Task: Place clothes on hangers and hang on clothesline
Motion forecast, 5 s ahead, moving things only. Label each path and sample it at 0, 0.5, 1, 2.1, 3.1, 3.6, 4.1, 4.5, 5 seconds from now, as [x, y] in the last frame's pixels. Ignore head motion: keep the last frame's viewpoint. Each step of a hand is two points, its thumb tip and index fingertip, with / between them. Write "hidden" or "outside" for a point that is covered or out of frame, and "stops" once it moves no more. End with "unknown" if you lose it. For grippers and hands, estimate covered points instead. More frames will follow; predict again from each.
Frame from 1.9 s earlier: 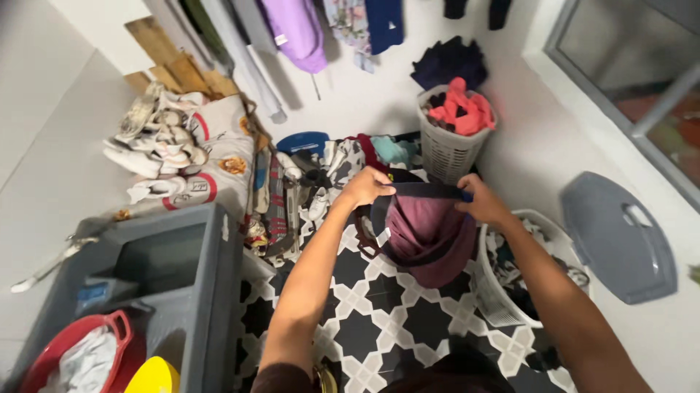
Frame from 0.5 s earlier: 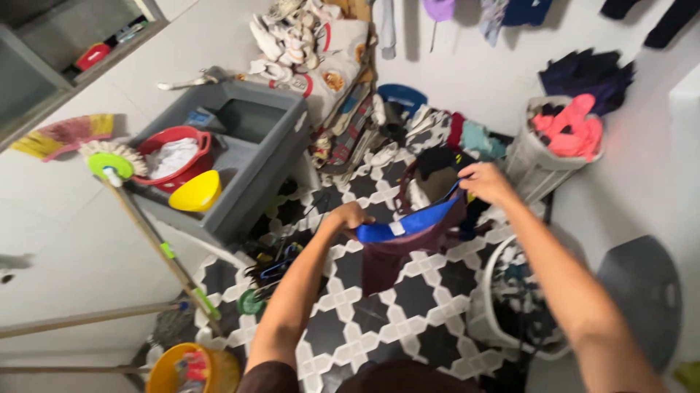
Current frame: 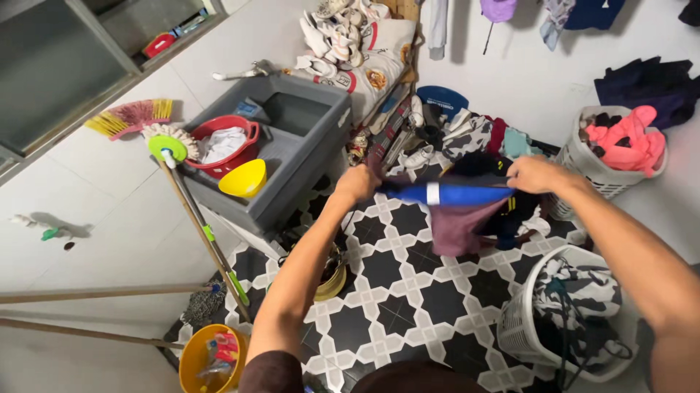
maroon boxer shorts with blue waistband: [457, 216] [428, 216] [445, 242] [505, 282] [483, 216] [432, 202] [399, 191] [410, 203] [415, 200]
gray hanger: [569, 319] [569, 319] [569, 319] [553, 328] [583, 164] [511, 140] [450, 164] [444, 168] [431, 166]
left hand: [378, 181]/[377, 181] [364, 175]/[362, 178] [386, 193]/[383, 200] [510, 259]/[506, 260] [503, 173]/[503, 175] [459, 132]/[463, 137] [384, 115]/[386, 119] [365, 128]/[367, 131] [351, 132]/[352, 131]
right hand: [508, 182]/[508, 182] [504, 161]/[497, 156] [508, 220]/[511, 226] [557, 347]/[567, 347] [580, 193]/[588, 184] [512, 157]/[509, 149] [459, 178]/[456, 173] [463, 178]/[461, 182] [460, 179]/[458, 184]

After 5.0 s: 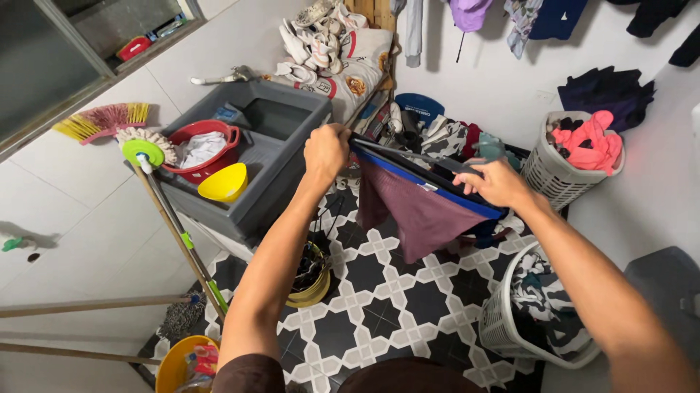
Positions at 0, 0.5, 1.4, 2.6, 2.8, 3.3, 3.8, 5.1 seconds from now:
maroon boxer shorts with blue waistband: [416, 202] [428, 203] [422, 208] [389, 180] [395, 160] [392, 89] [382, 36] outside
gray hanger: [432, 166] [425, 173] [435, 164] [389, 124] [390, 105] [387, 33] outside outside
left hand: [348, 131]/[348, 131] [346, 137]/[344, 140] [380, 173]/[391, 165] [335, 153]/[341, 150] [351, 143]/[355, 140] [353, 71]/[357, 71] [360, 29]/[364, 28] outside
right hand: [462, 179]/[460, 184] [457, 195]/[463, 202] [498, 207]/[492, 183] [459, 168]/[454, 160] [455, 150]/[446, 144] [470, 89]/[469, 97] [417, 48]/[407, 17] outside

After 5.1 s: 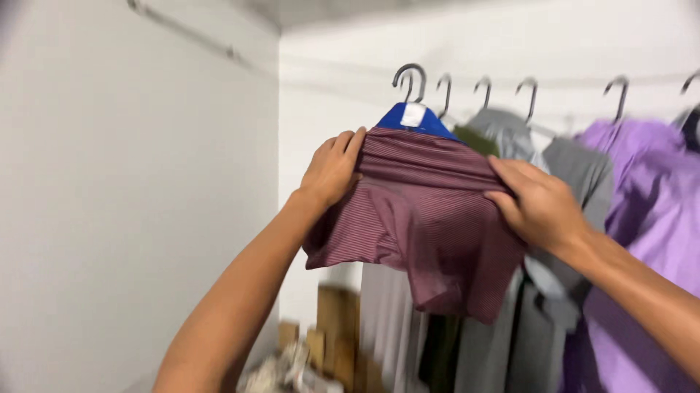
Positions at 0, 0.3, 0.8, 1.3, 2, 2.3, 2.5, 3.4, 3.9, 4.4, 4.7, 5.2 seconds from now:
maroon boxer shorts with blue waistband: [421, 213] [399, 152] [373, 137] [361, 155] [363, 165] [371, 168] [377, 194] [377, 194] hidden hidden hidden hidden
gray hanger: [413, 104] [392, 52] [368, 62] [355, 84] [360, 93] [368, 95] [368, 95] hidden hidden hidden hidden hidden
left hand: [350, 169]/[364, 127] [378, 135]/[385, 91] [375, 132]/[379, 94] [368, 150]/[368, 118] [363, 151]/[360, 123] [367, 164]/[364, 130] [376, 180]/[367, 140] outside unknown
right hand: [494, 193]/[494, 156] [442, 113]/[443, 83] [397, 101]/[396, 87] [381, 127]/[382, 116] [385, 146]/[385, 135] [417, 155]/[415, 140] [453, 162]/[449, 138] outside unknown

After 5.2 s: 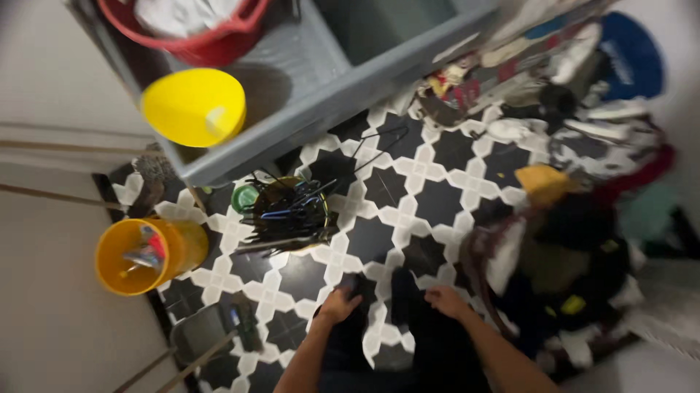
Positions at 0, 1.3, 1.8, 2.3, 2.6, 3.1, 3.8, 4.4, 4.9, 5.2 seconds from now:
thin black hanger: [377, 148] [380, 154] [462, 153] [580, 173] [611, 238] outside outside outside outside outside
left hand: [362, 298]/[354, 289] [376, 211]/[365, 196] [417, 189]/[388, 165] [473, 200]/[478, 127] [463, 216]/[515, 159] [489, 367]/[566, 365] outside outside outside outside
right hand: [426, 293]/[427, 292] [370, 186]/[370, 181] [509, 152]/[499, 147] outside/[682, 216] [684, 368]/outside outside outside outside outside outside

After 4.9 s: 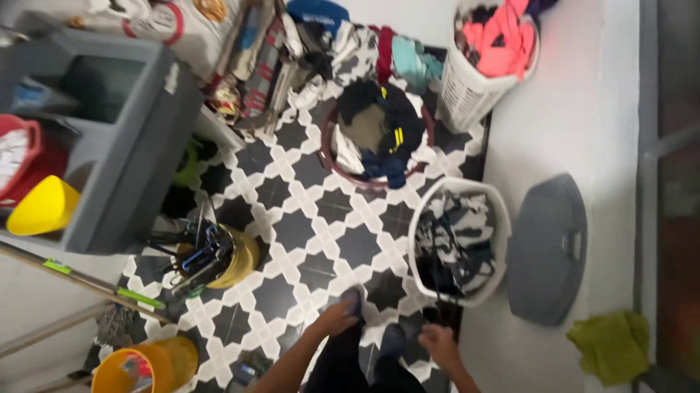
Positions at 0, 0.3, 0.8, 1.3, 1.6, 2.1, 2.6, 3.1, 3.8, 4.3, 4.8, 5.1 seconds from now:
black garment: [357, 98] [357, 98] [357, 98] [357, 98] [355, 97] [340, 97] [308, 112] [259, 131] [292, 176] [246, 213] [176, 275] [157, 267]
left hand: [357, 322]/[353, 306] [318, 309]/[317, 299] [321, 240]/[319, 233] [353, 144]/[348, 144] [352, 125]/[347, 123] [341, 117]/[342, 114] [302, 104]/[303, 100] [275, 57]/[273, 57] [262, 118]/[266, 124] [230, 224]/[224, 224] [160, 218]/[156, 218] [126, 237]/[133, 235]
right hand: [421, 339]/[424, 330] [398, 322]/[400, 315] [379, 237]/[382, 235] [363, 144]/[367, 141] [352, 132]/[357, 119] [354, 113]/[353, 106] [325, 83]/[328, 76] [290, 124]/[299, 114] [299, 154]/[301, 136] [217, 148]/[221, 130] [170, 272]/[177, 234] [151, 237]/[150, 219]

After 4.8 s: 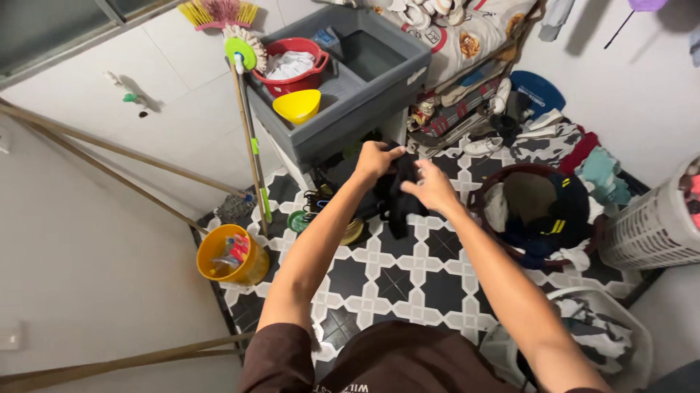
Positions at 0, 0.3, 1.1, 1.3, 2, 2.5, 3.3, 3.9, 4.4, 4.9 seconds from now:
thin black hanger: [557, 357] [557, 357] [557, 357] [557, 357] [547, 363] [540, 367] [635, 212] [504, 144] [446, 138] [429, 130]
black garment: [398, 188] [396, 173] [449, 187] [456, 199] [490, 248] [559, 279] [538, 226] [410, 170] [338, 183] [371, 185]
left hand: [407, 147]/[392, 147] [385, 144]/[385, 146] [407, 159]/[401, 167] [430, 157]/[427, 162] [517, 240]/[511, 232] [547, 262]/[551, 255] [558, 188]/[562, 183] [424, 102]/[417, 95] [348, 100]/[341, 97] [378, 111]/[377, 102]
right hand: [400, 182]/[414, 164] [404, 153]/[407, 143] [498, 173]/[488, 159] [515, 182]/[505, 178] [554, 283]/[554, 278] [563, 377]/[577, 388] [632, 254]/[640, 248] [546, 166]/[541, 150] [489, 147]/[478, 131] [451, 132]/[440, 119]

